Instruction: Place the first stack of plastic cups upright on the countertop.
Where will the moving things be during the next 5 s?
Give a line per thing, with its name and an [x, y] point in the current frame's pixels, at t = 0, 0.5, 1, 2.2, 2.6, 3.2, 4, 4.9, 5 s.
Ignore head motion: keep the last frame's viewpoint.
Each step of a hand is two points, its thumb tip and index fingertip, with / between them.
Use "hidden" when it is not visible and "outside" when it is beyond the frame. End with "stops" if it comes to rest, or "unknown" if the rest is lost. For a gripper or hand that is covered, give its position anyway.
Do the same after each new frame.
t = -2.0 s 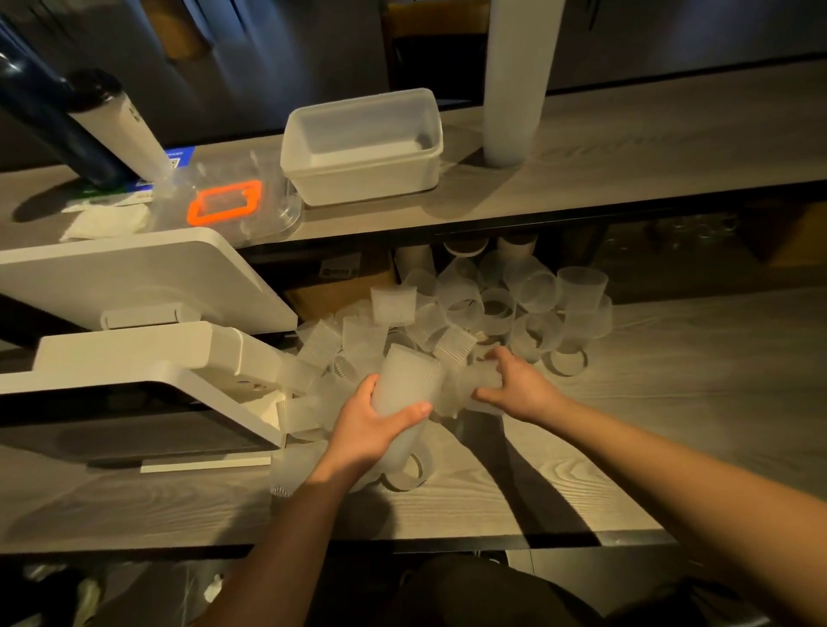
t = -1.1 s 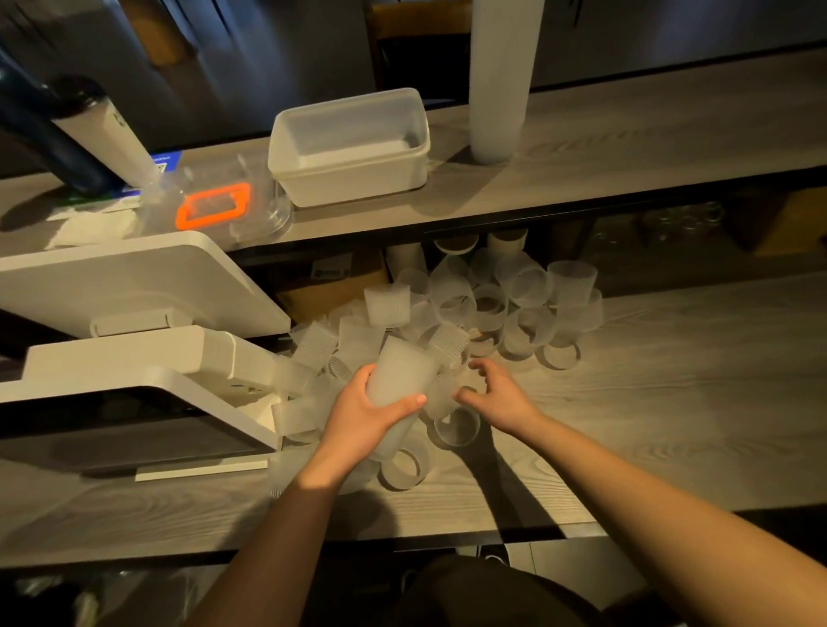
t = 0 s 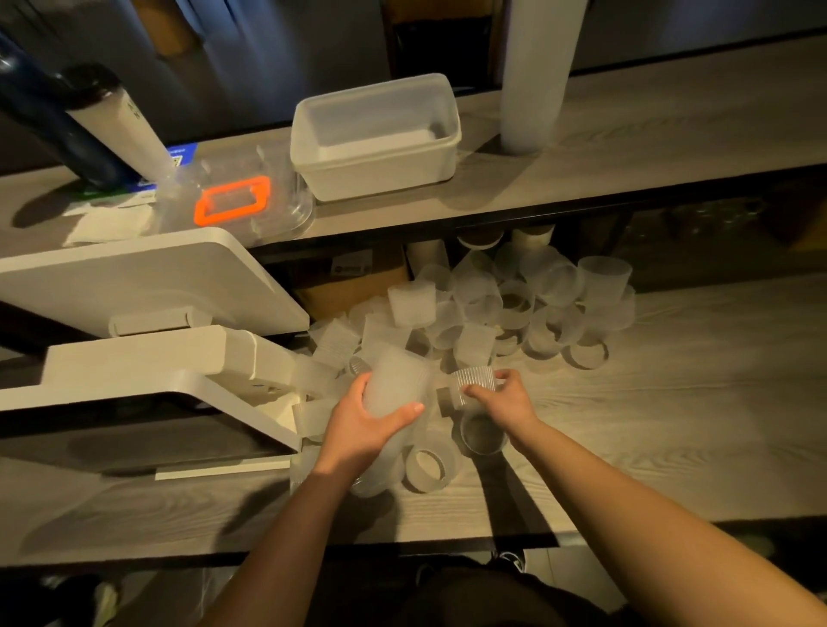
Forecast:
stack of translucent plastic cups: [395, 390] [410, 401] [417, 416] [365, 427] [385, 429] [387, 428] [349, 438] [408, 443] [412, 448]
ribbed translucent plastic cup: [473, 384] [494, 364] [454, 377] hidden hidden hidden hidden hidden hidden
ribbed translucent plastic cup: [481, 430] [481, 430] [481, 430] [489, 407] [447, 372] [412, 397] hidden hidden hidden
ribbed translucent plastic cup: [430, 462] [430, 462] [430, 462] [430, 462] [430, 462] [430, 462] [429, 459] [484, 387] [477, 390]
left hand: [420, 403]/[384, 375] [433, 428]/[399, 378] [437, 462]/[408, 384] [386, 466]/[360, 406] [401, 475]/[382, 403] [408, 479]/[384, 406] [370, 482]/[332, 423] [425, 495]/[393, 416] [431, 501]/[399, 420]
right hand: [465, 387]/[495, 373] [492, 379]/[521, 349] [443, 399]/[460, 363] [470, 421]/[505, 385] [438, 378]/[458, 339] [417, 408]/[409, 371] [419, 483]/[445, 420] [492, 401]/[513, 360] [478, 408]/[498, 360]

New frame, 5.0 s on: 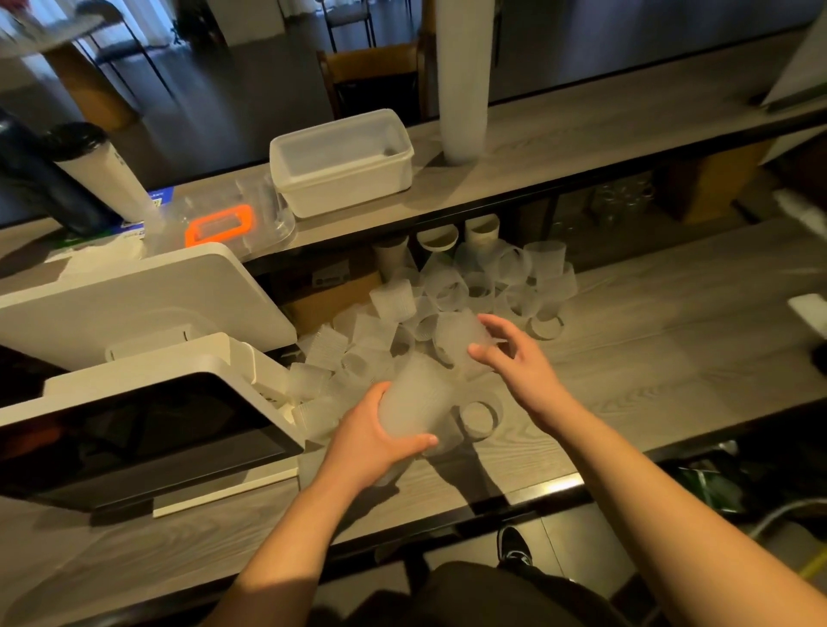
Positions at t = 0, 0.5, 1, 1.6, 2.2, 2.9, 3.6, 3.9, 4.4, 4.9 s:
stack of translucent plastic cups: [415, 401] [417, 393] [422, 389] [401, 385] [401, 386] [428, 387] [370, 415] [354, 426] [381, 417] [459, 397]
ribbed translucent plastic cup: [461, 339] [449, 343] [441, 356] hidden hidden hidden hidden hidden hidden hidden
ribbed translucent plastic cup: [478, 415] [478, 415] [478, 415] [477, 410] [487, 370] [452, 338] hidden hidden hidden hidden
ribbed translucent plastic cup: [443, 433] [443, 433] [443, 433] [443, 433] [443, 433] [443, 433] [438, 432] [438, 430] [468, 384] [496, 352]
left hand: [439, 438]/[399, 384] [436, 440]/[400, 381] [443, 431]/[408, 374] [426, 417]/[385, 374] [425, 418]/[384, 377] [445, 439]/[411, 380] [394, 455]/[351, 411] [379, 465]/[335, 423] [406, 456]/[363, 411] [467, 452]/[431, 389]
right hand: [465, 346]/[474, 316] [449, 369]/[454, 328] [445, 370]/[429, 336] [477, 427]/[480, 374] [487, 383]/[495, 352] [455, 359]/[456, 324] [432, 403]/[462, 390] [424, 441]/[458, 417] [458, 389]/[482, 368] [508, 367]/[503, 323]

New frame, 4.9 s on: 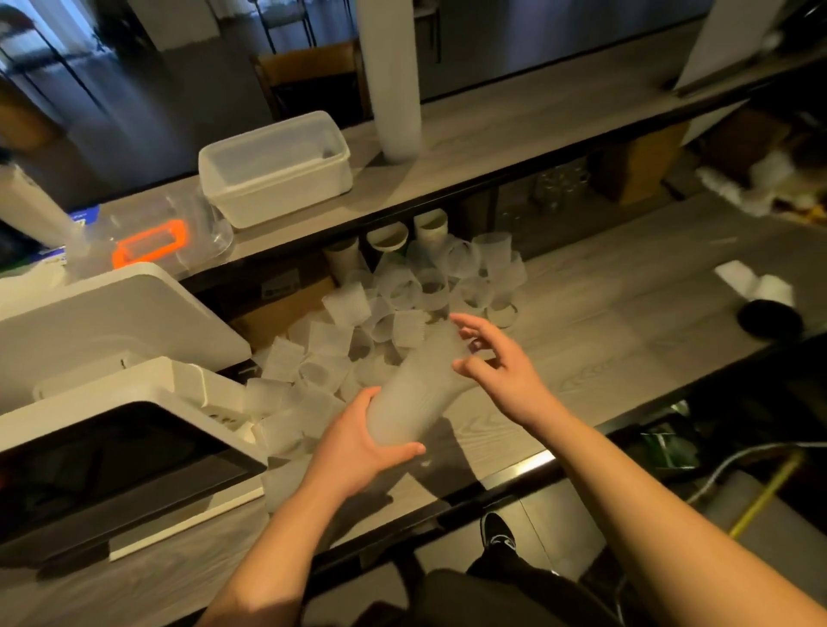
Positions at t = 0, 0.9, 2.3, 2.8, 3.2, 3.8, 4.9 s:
stack of translucent plastic cups: [413, 394] [416, 381] [447, 291] [473, 279] [477, 277] [457, 289] [465, 297]
ribbed translucent plastic cup: [491, 251] [491, 251] [511, 232] [494, 238] [487, 246] hidden hidden
ribbed translucent plastic cup: hidden hidden hidden hidden hidden [512, 263] [529, 238]
left hand: [426, 448]/[388, 390] [431, 424]/[395, 374] [470, 317]/[426, 292] [494, 317]/[445, 290] [497, 317]/[454, 286] [477, 322]/[436, 292] [487, 330]/[444, 298]
right hand: [456, 360]/[450, 317] [459, 334]/[455, 322] [505, 230]/[517, 208] [502, 237]/[489, 212] [491, 243]/[481, 227] [498, 262]/[518, 237] [540, 231]/[517, 238]

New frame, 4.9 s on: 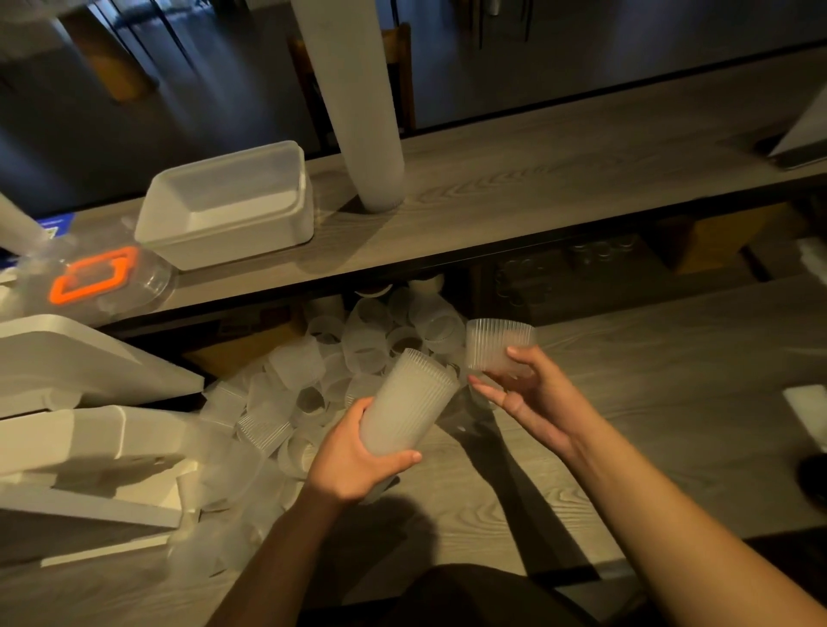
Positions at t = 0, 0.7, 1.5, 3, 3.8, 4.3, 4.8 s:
stack of translucent plastic cups: [407, 403] [401, 411] [401, 388] [416, 405] [402, 397] [379, 388] [374, 393]
ribbed translucent plastic cup: [499, 349] [439, 361] hidden hidden hidden hidden hidden
ribbed translucent plastic cup: hidden hidden [488, 390] [461, 356] [426, 360] hidden hidden
ribbed translucent plastic cup: hidden hidden hidden hidden [437, 321] [437, 321] [463, 324]
left hand: [419, 457]/[383, 399] [413, 470]/[378, 404] [418, 441]/[377, 389] [417, 471]/[387, 401] [407, 455]/[380, 392] [387, 443]/[352, 387] [383, 445]/[345, 392]
right hand: [505, 355]/[493, 336] [434, 382]/[449, 332] [476, 393]/[507, 365] [469, 348]/[457, 323] [427, 357]/[420, 337] [422, 313]/[464, 295] [452, 322]/[485, 306]

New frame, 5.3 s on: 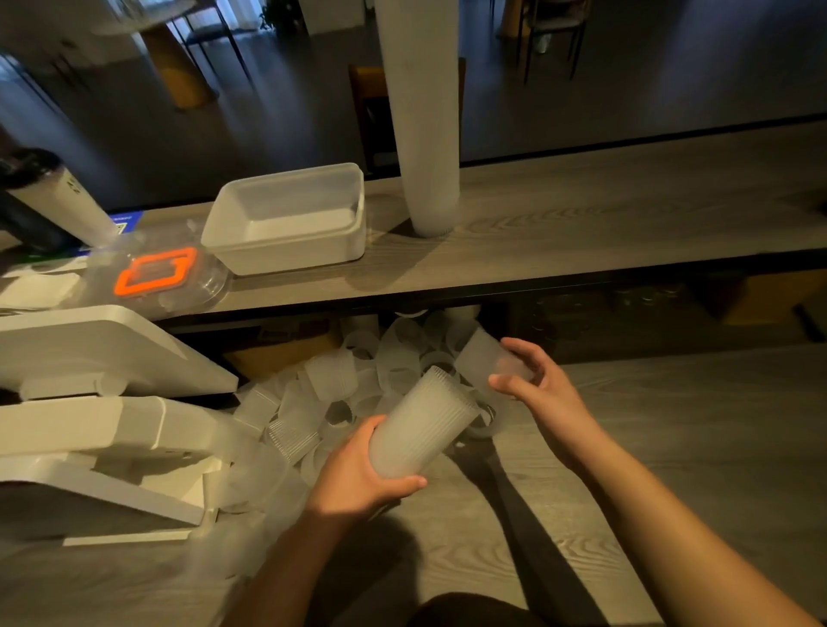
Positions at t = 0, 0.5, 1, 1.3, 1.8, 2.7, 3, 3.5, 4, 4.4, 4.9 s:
stack of translucent plastic cups: [423, 424] [428, 430] [408, 417] [391, 417] [384, 422] [431, 437] [423, 442] [405, 423] [405, 413] [418, 417] [424, 425]
ribbed translucent plastic cup: [488, 362] [456, 392] hidden hidden hidden hidden hidden hidden hidden hidden hidden
ribbed translucent plastic cup: [482, 416] [482, 416] [482, 416] [479, 412] [478, 421] [476, 392] [454, 408] hidden hidden hidden hidden
ribbed translucent plastic cup: hidden hidden hidden hidden hidden [484, 441] [484, 441] [477, 414] [479, 419] [496, 364] [466, 377]
left hand: [426, 484]/[394, 418] [432, 494]/[401, 424] [414, 477]/[379, 420] [400, 476]/[361, 420] [393, 480]/[353, 424] [430, 505]/[400, 428] [423, 510]/[391, 434] [407, 487]/[373, 422] [407, 473]/[376, 411] [416, 478]/[384, 414] [420, 493]/[389, 425]
right hand: [488, 380]/[501, 338] [458, 394]/[463, 368] [499, 385]/[517, 370] [463, 426]/[495, 376] [474, 431]/[496, 386] [476, 398]/[476, 362] [472, 395]/[459, 376] [467, 423]/[490, 381] [472, 436]/[484, 394] [508, 348]/[499, 345] [475, 377]/[463, 348]

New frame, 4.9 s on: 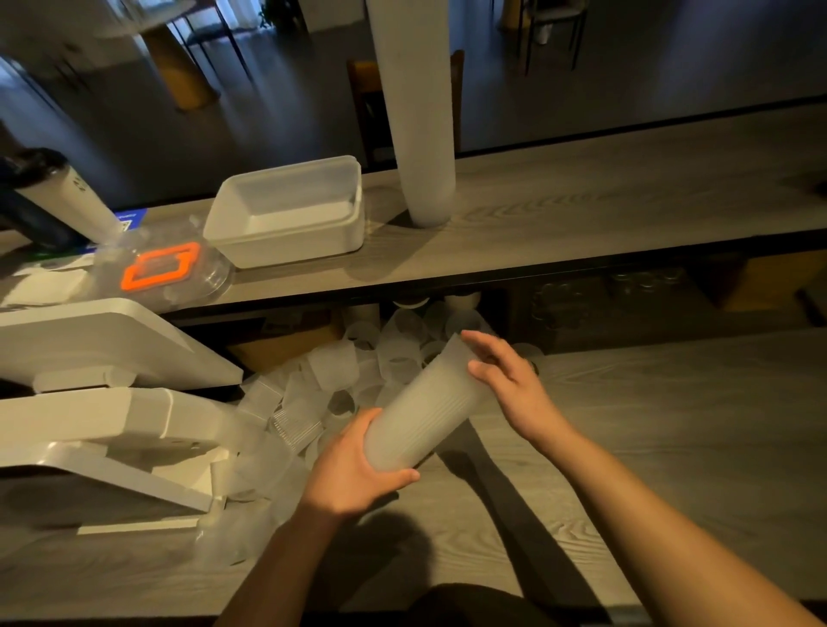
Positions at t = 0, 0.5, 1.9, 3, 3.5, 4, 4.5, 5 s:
stack of translucent plastic cups: [423, 410] [421, 409] [425, 412] [398, 399] [392, 400] [406, 404] [409, 418] [410, 426]
ribbed translucent plastic cup: [527, 358] [527, 358] [505, 359] hidden hidden hidden hidden hidden
ribbed translucent plastic cup: [465, 324] [465, 324] [465, 324] [466, 331] [466, 342] [496, 367] [492, 360] [471, 370]
left hand: [420, 475]/[389, 411] [420, 473]/[391, 411] [422, 474]/[392, 411] [400, 462]/[366, 407] [390, 459]/[353, 405] [405, 469]/[371, 414] [409, 484]/[374, 423] [408, 490]/[374, 425]
right hand: [471, 362]/[460, 334] [490, 356]/[477, 345] [519, 341]/[507, 338] [463, 353]/[486, 322] [466, 363]/[481, 340] [494, 375]/[508, 350] [487, 375]/[500, 337] [468, 365]/[471, 322]

